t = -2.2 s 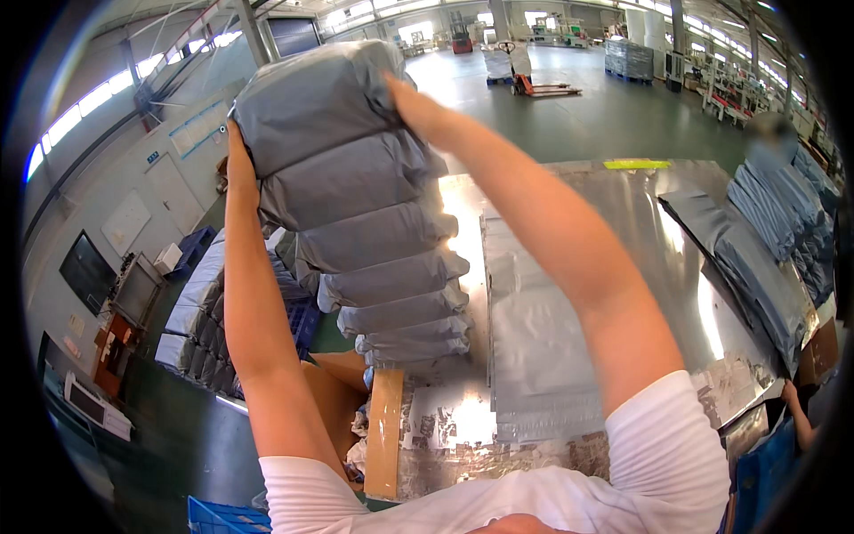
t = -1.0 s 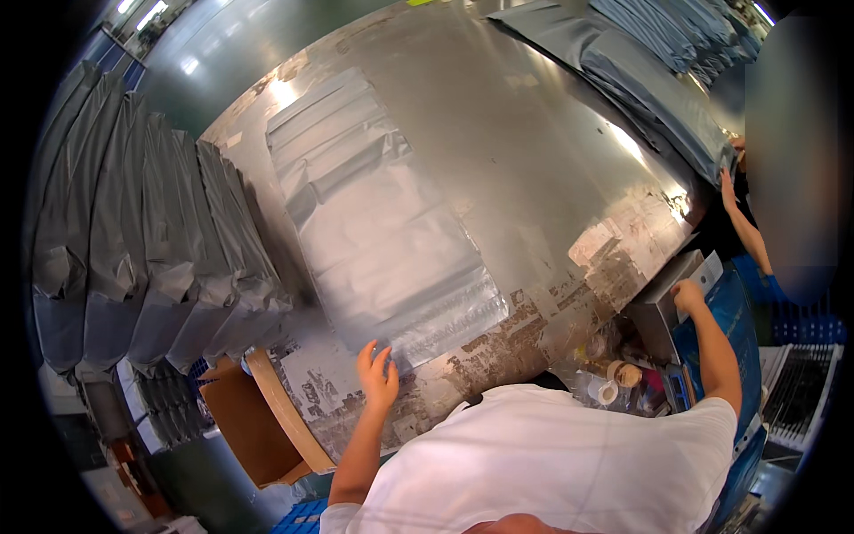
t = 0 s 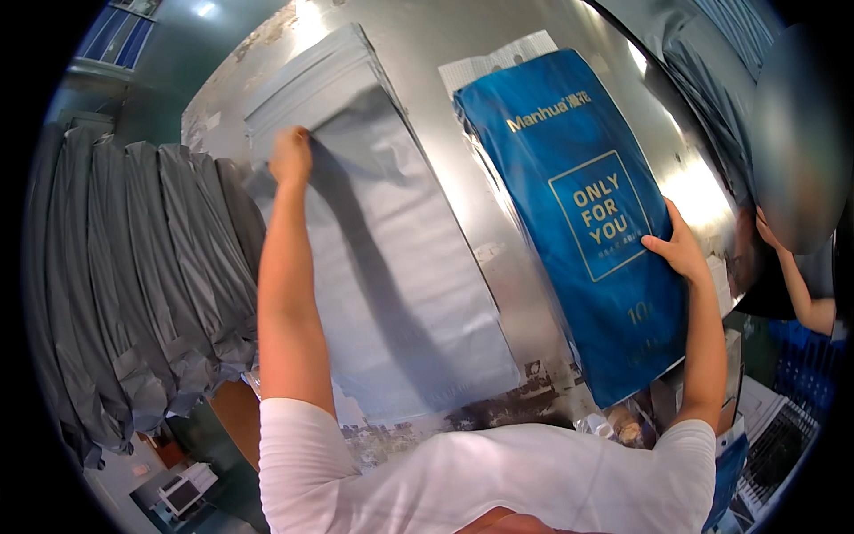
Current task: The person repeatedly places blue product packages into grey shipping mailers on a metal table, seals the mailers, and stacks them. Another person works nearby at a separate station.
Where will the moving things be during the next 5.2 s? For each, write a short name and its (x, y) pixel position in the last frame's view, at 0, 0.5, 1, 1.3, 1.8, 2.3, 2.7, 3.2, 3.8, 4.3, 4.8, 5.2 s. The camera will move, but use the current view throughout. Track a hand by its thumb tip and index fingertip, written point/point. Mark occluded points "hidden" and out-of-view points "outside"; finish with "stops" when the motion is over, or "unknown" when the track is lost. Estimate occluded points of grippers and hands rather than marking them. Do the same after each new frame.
blue Manhua tissue package: (583, 214) (587, 227) (582, 418) outside (426, 388) (435, 396) (434, 391) (444, 380) hidden hidden hidden hidden
grey plastic shipping mailer: (387, 260) (366, 223) (366, 223) (366, 223) (366, 223) (343, 192) (342, 177) (374, 215) (416, 316) (405, 286) (403, 303) (407, 304)
left hand: (308, 144)/(304, 136) (547, 339)/(533, 311) (481, 420)/(489, 340) (375, 504)/(352, 430) (364, 398)/(372, 371) (327, 320)/(328, 315) (316, 297)/(317, 296) (348, 333)/(350, 331) (401, 427)/(399, 425) (408, 428)/(410, 434) stops
right hand: (643, 238)/(653, 196) (667, 254)/(637, 251) (677, 323)/(631, 303) (612, 427)/(549, 388) (497, 366)/(494, 336) (464, 272)/(466, 262) (446, 234)/(446, 222) (477, 299)/(481, 295) (528, 396)/(532, 390) (450, 399)/(448, 384) (406, 436)/(406, 428) (451, 435)/(450, 430)

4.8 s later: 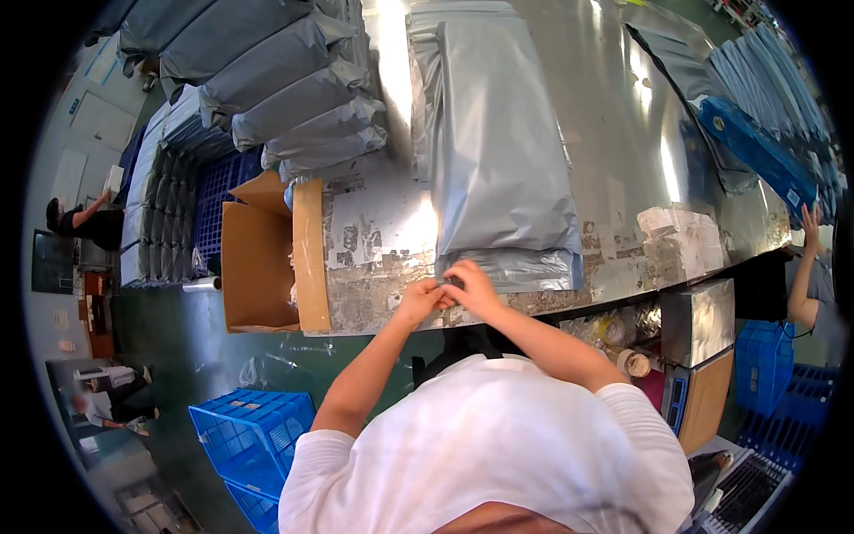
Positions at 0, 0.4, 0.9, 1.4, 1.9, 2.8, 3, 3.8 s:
grey plastic shipping mailer: (502, 154) (501, 157) (502, 159) (505, 143) (496, 118) (477, 98) (492, 111) (536, 14)
left hand: (442, 289)/(448, 290) (440, 290)/(444, 294) (436, 292)/(441, 298) (434, 257)/(456, 255) (425, 191)/(428, 202) (473, 170)/(447, 149) (456, 169)/(449, 160) (520, 89)/(474, 21)
right hand: (454, 279)/(457, 272) (501, 287)/(501, 284) (557, 321)/(556, 320) (580, 257)/(566, 250) (578, 183)/(577, 201) (528, 172)/(542, 137) (547, 169)/(554, 155) (606, 128)/(565, 115)

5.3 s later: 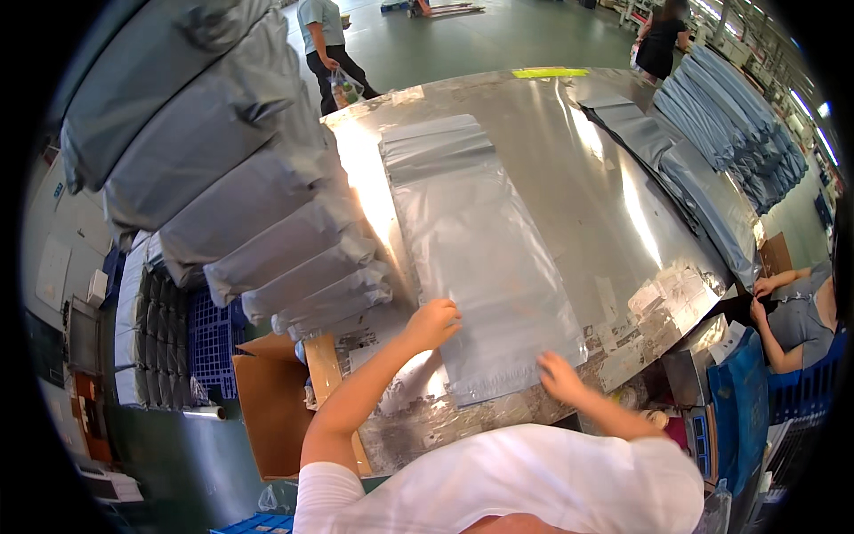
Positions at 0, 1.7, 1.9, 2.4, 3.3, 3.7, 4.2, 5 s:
blue Manhua tissue package: (738, 407) (738, 407) (738, 407) (741, 407) (608, 251) (610, 245) (641, 244) (516, 329)
grey plastic shipping mailer: (491, 280) (502, 230) (493, 233) stops
left hand: (454, 320)/(455, 313) (495, 255)/(494, 225) (499, 281)/(497, 256) (466, 362)/(469, 347) (565, 317)/(561, 314) (587, 291)/(583, 296) (605, 240)/(596, 253) (496, 422)/(474, 390)
right hand: (543, 376)/(537, 357) (584, 385)/(591, 361) (588, 376)/(594, 356) (707, 347)/(711, 339) (665, 263)/(656, 268) (666, 284)/(646, 285) (681, 276)/(680, 253) (569, 352)/(553, 343)

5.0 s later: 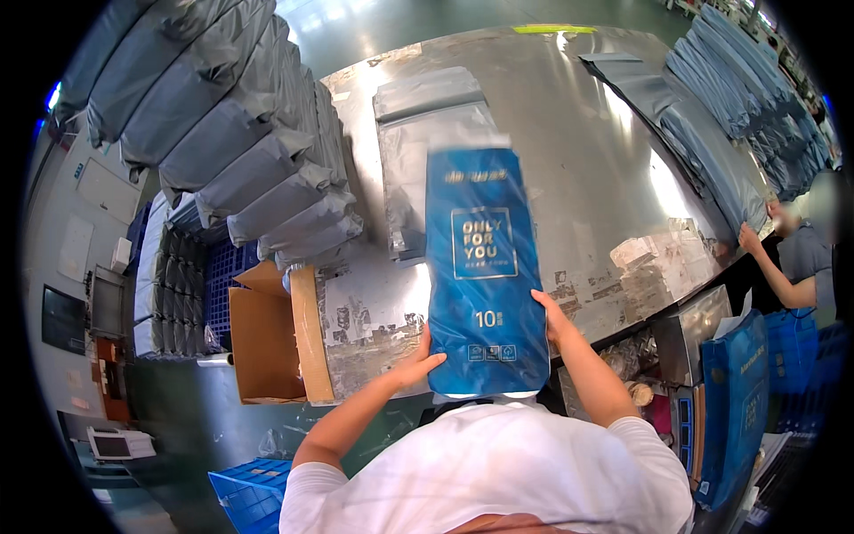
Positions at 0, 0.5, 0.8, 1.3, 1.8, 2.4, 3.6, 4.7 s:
blue Manhua tissue package: (484, 267) (484, 313) (482, 317) (480, 318) (480, 318) hidden hidden hidden
grey plastic shipping mailer: (414, 167) (414, 167) (429, 173) (430, 161) (451, 184) (461, 221) (448, 244) (458, 197)
left hand: (446, 357)/(433, 324) (413, 331)/(416, 346) (409, 243)/(412, 235) (409, 213)/(408, 211) (414, 297)/(411, 298) (424, 349)/(418, 353) (424, 366)/(430, 370) (404, 277)/(405, 295)
right hand: (533, 294)/(522, 285) (543, 316)/(532, 323) (518, 212)/(519, 200) (520, 192)/(519, 191) (530, 281)/(533, 280) (551, 329)/(555, 329) (548, 380)/(548, 381) (537, 268)/(539, 282)

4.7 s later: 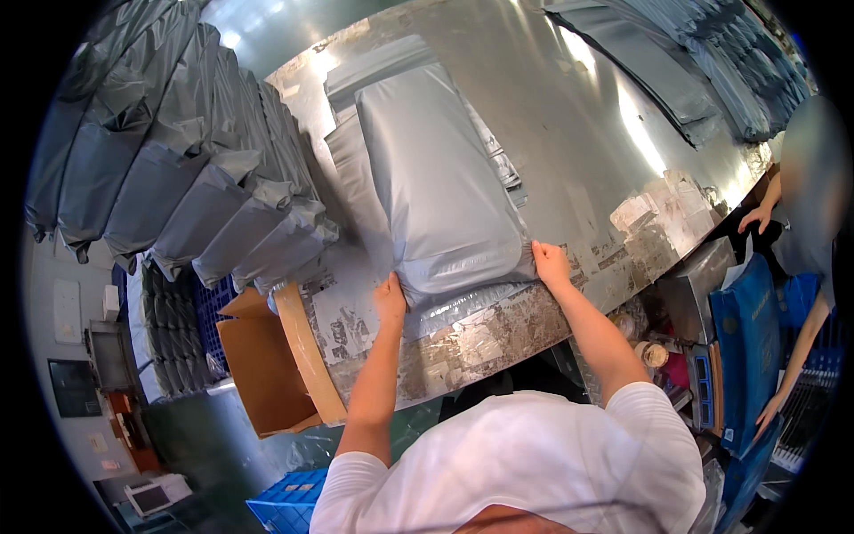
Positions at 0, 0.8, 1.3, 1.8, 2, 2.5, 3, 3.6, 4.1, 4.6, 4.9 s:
grey plastic shipping mailer: (73, 113) (73, 113) (73, 113) (73, 113) (73, 113) (73, 113) (73, 113) hidden hidden (84, 90) (124, 74)
grey plastic shipping mailer: (440, 187) (440, 180) (418, 121) hidden hidden hidden hidden hidden hidden hidden hidden
filled grey shipping mailer: (113, 147) (113, 147) (113, 147) (113, 147) (113, 147) (113, 147) (133, 74) (104, 99) (116, 152) (122, 106) (165, 96)
stack of filled grey mailers: (227, 194) (227, 194) (227, 194) (227, 194) (227, 194) (227, 194) (197, 188) (220, 174) (220, 175) (213, 133) (231, 118)
left hand: (394, 276)/(398, 293) (402, 245)/(416, 238) (463, 234)/(397, 150) unknown
right hand: (534, 243)/(539, 257) (511, 210)/(504, 201) (533, 196)/(488, 187) unknown

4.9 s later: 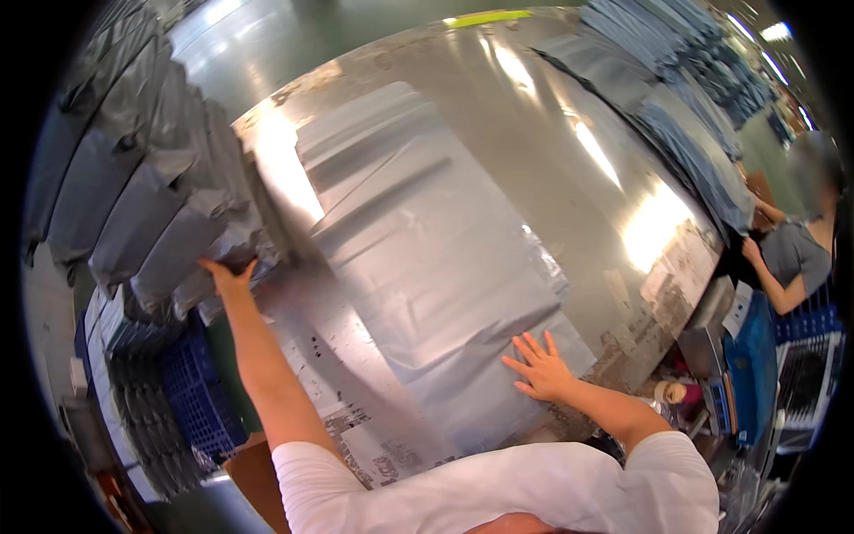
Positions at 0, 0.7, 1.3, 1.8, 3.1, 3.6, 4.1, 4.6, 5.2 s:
blue Manhua tissue package: (750, 363) (750, 363) (756, 364) (736, 331) (689, 257) (623, 293) (569, 379) (572, 402) (565, 408)
grey plastic shipping mailer: (447, 300) (474, 290) (475, 252) (493, 256) (441, 263) (441, 263) (441, 263) (462, 265) (455, 252)
stack of filled grey mailers: (180, 214) (161, 190) stops
left hand: (199, 254)/(222, 274) (379, 183)/(374, 181) (494, 320)/(490, 285) (524, 342)/(523, 309) (606, 264)/(585, 263) (621, 423)/(620, 369) (558, 450)/(529, 428) (448, 359)/(448, 343) (432, 339)/(429, 336)
right hand: (519, 384)/(506, 359) (522, 380)/(517, 354) (723, 334)/(730, 323) (672, 310)/(676, 314) (698, 253)/(663, 255) (618, 314)/(588, 318) (621, 402)/(604, 370) (582, 268)/(562, 262) (545, 256)/(544, 250)

